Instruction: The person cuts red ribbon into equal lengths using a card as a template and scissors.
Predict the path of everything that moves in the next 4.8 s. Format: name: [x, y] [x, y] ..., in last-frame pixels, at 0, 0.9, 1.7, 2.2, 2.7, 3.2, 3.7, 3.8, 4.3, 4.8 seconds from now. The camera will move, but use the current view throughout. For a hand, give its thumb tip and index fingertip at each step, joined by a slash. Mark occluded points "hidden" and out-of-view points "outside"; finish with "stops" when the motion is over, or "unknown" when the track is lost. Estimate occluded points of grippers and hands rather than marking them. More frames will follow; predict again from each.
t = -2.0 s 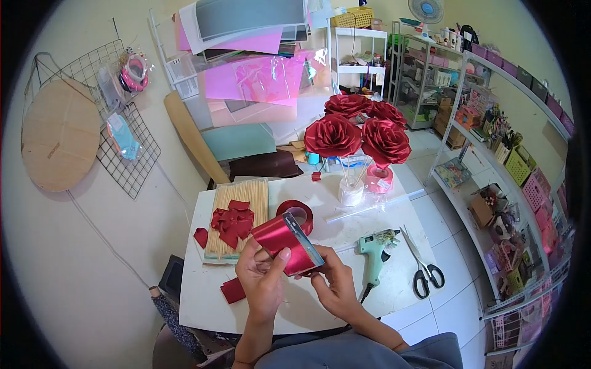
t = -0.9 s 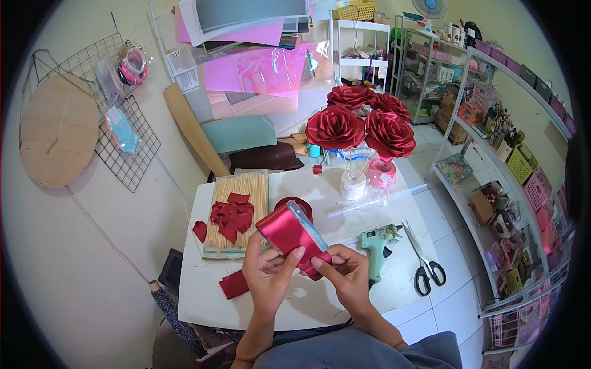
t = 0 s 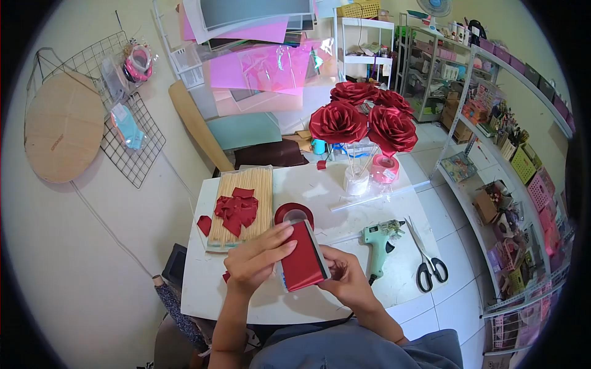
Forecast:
ribbon-wrapped template card: [301, 256] [297, 245] [282, 259] [276, 269] [292, 269] [316, 263] [328, 256] [329, 254] [366, 228] [372, 234]
roll of red satin ribbon: [294, 219] [294, 219] [294, 219] [294, 219] [294, 219] [294, 219] [294, 219] [294, 219] [294, 219] [288, 237]
left hand: [284, 246]/[291, 240] [267, 234]/[269, 214] [274, 255]/[257, 232] [255, 267]/[258, 264] [275, 276]/[277, 276] [309, 280]/[314, 281] [324, 273]/[331, 272] [322, 261]/[317, 238] [315, 255]/[312, 238] [285, 241]/[307, 228]
right hand: [319, 283]/[304, 247] [313, 269]/[304, 255] [306, 284]/[305, 268] [314, 281]/[307, 270] [318, 267]/[314, 248] [321, 270]/[319, 239] [337, 253]/[330, 234] [341, 251]/[334, 233] [381, 229]/[383, 210] [385, 235]/[389, 218]

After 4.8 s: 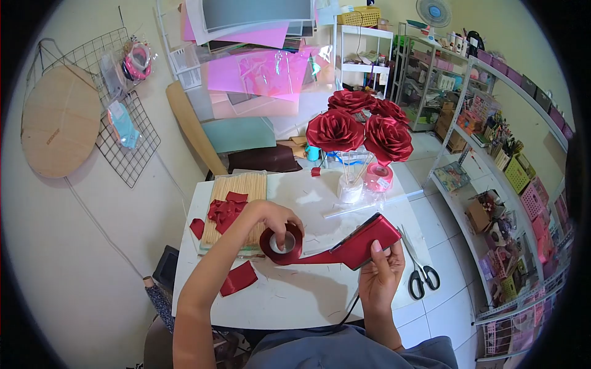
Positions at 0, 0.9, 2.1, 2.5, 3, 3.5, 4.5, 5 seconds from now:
ribbon-wrapped template card: [366, 242] [403, 182] [291, 137] [276, 140] [298, 145] [288, 147] [280, 127] [297, 134]
roll of red satin ribbon: [282, 243] [273, 303] [296, 302] [304, 310] [297, 311] stops
left hand: [278, 247]/[300, 235] [273, 296]/[246, 291] [305, 307]/[283, 278] [308, 330]/[305, 290] [272, 213]/[264, 179] [283, 159]/[273, 128] [285, 150]/[274, 121] [296, 157]/[281, 119]
right hand: [379, 243]/[383, 227] [417, 183]/[415, 159] [297, 132]/[291, 114] [282, 136]/[274, 114] [302, 141]/[296, 120] [290, 144]/[289, 119] [293, 138]/[291, 137] [319, 105]/[302, 102]

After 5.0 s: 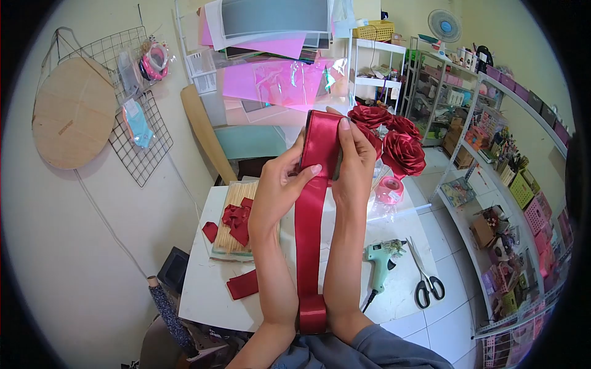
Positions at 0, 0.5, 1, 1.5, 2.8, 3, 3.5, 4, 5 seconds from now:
ribbon-wrapped template card: [322, 146] [320, 147] [327, 141] [327, 141] [328, 142] [324, 140] [322, 136] [311, 152] [291, 170]
left hand: [320, 167]/[307, 130] [315, 173]/[302, 133] [316, 165]/[302, 143] [316, 165]/[301, 144] [312, 163]/[305, 152] [308, 160]/[303, 148] [308, 164]/[301, 163] [298, 163]/[301, 157] [276, 150]/[264, 139]
right hand: [344, 120]/[328, 115] [341, 121]/[328, 130] [360, 121]/[346, 137] [359, 121]/[347, 134] [357, 122]/[346, 113] [356, 120]/[343, 113] [319, 146]/[320, 136] [316, 160]/[311, 147] [306, 177]/[306, 147]

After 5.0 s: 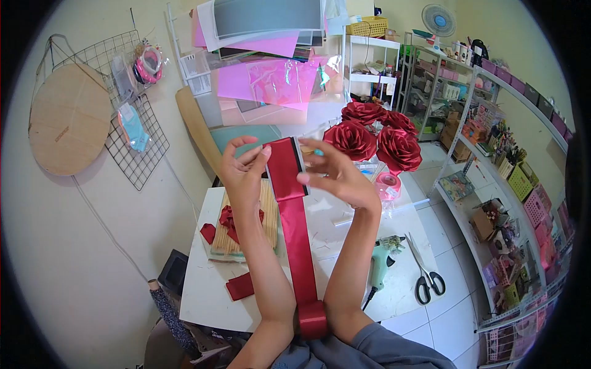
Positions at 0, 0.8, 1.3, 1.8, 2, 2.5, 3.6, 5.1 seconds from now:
ribbon-wrapped template card: [285, 169] [286, 162] [281, 144] [287, 141] [290, 145] [293, 160] [293, 153] [279, 165]
left hand: [270, 149]/[257, 138] [282, 167]/[277, 146] [280, 151]/[280, 140] [282, 148]/[281, 138] [282, 153]/[285, 140] [273, 164]/[290, 151] [283, 167]/[257, 122] [259, 148]/[266, 139]
right hand: [300, 176]/[300, 145] [297, 184]/[290, 172] [294, 165]/[286, 154] [297, 157]/[305, 156] [294, 155]/[294, 150] [309, 164]/[292, 136] [301, 137]/[301, 97] [292, 183]/[286, 133]

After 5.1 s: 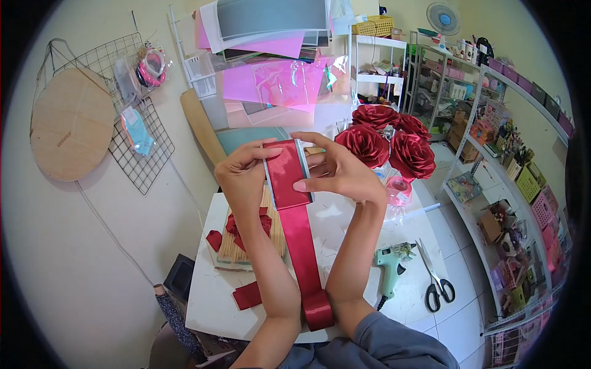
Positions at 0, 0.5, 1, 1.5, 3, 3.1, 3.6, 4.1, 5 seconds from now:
ribbon-wrapped template card: [288, 173] [292, 175] [290, 173] [288, 162] [295, 185] [295, 184] [296, 178] [293, 176] [289, 173]
left hand: [266, 156]/[274, 146] [266, 168]/[277, 153] [281, 162]/[275, 141] [275, 156]/[267, 147] [285, 226]/[280, 169] [285, 225]/[281, 169] [294, 217]/[282, 153] [299, 188]/[296, 170] [292, 179]/[291, 166]
right hand: [302, 194]/[295, 140] [304, 186]/[294, 143] [304, 189]/[292, 166] [303, 184]/[302, 179] [316, 164]/[292, 149] [315, 169]/[293, 151] [306, 166]/[297, 141] [309, 160]/[298, 136] [311, 161]/[308, 152]

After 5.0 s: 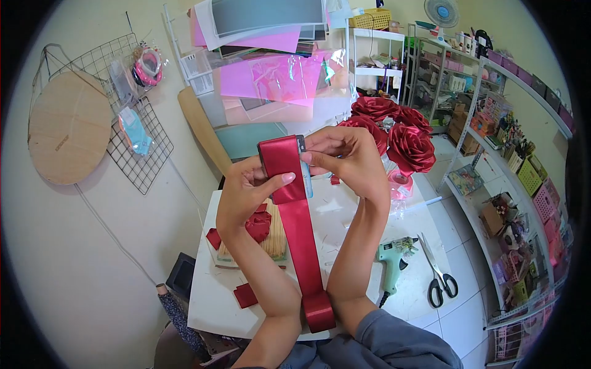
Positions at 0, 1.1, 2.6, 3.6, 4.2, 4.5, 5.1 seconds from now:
left hand: [289, 175]/[288, 161] [290, 175]/[287, 159] [270, 162]/[261, 127] [275, 164]/[264, 139] [270, 196]/[287, 186] [265, 196]/[288, 191] [281, 178]/[263, 139]
right hand: [308, 156]/[305, 146] [312, 123]/[305, 152] [304, 173]/[307, 167] [296, 181]/[301, 166] [311, 167]/[295, 150] [305, 156]/[299, 131] [298, 158]/[291, 124]

